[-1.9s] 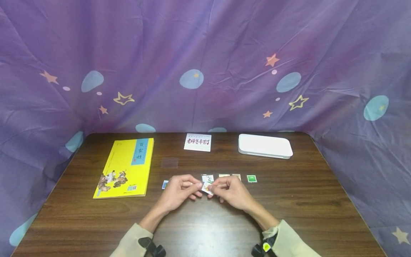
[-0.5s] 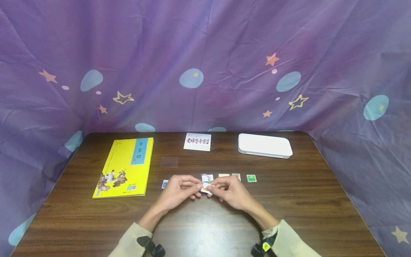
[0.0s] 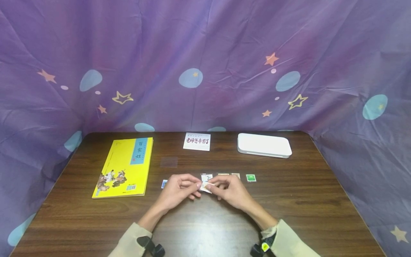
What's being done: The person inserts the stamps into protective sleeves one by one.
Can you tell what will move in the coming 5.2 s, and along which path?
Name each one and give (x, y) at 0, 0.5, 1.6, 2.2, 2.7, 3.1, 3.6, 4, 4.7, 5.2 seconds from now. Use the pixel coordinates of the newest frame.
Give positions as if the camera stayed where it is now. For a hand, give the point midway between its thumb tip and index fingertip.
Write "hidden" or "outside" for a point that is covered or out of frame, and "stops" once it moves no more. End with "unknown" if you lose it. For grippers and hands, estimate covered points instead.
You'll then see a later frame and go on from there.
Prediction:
white stamp with orange picture: (207, 187) (207, 188) (209, 188) (207, 187) (206, 186) (204, 185) (202, 186) (203, 184) (201, 183) (191, 171)
clear plastic sleeve: (198, 185) (198, 186) (200, 186) (200, 185) (200, 185) (200, 184) (200, 185) (201, 184) (201, 183) (191, 171)
left hand: (208, 183) (208, 183) (209, 183) (209, 183) (210, 184) (209, 183) (211, 183) (210, 181) (209, 179) (198, 168)
right hand: (212, 185) (213, 187) (215, 186) (215, 184) (215, 186) (215, 185) (213, 186) (215, 184) (216, 177) (204, 169)

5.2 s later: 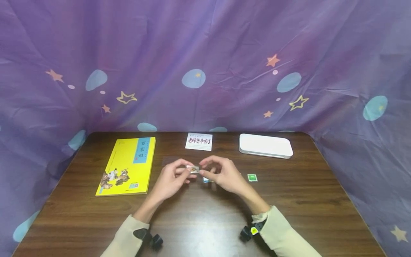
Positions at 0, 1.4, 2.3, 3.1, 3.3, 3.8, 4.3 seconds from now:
blue-green landscape stamp: (168, 183) (168, 183) (172, 187) (201, 190) (209, 186) (212, 180) (211, 178)
clear plastic sleeve: (171, 161) (172, 162) (173, 165) (190, 172) (194, 182) (197, 183) (197, 181)
left hand: (200, 168) (182, 163) (180, 162) (195, 169) (198, 176) (203, 181) (206, 181)
right hand: (206, 168) (191, 173) (179, 186) (208, 189) (215, 187) (218, 181) (217, 178)

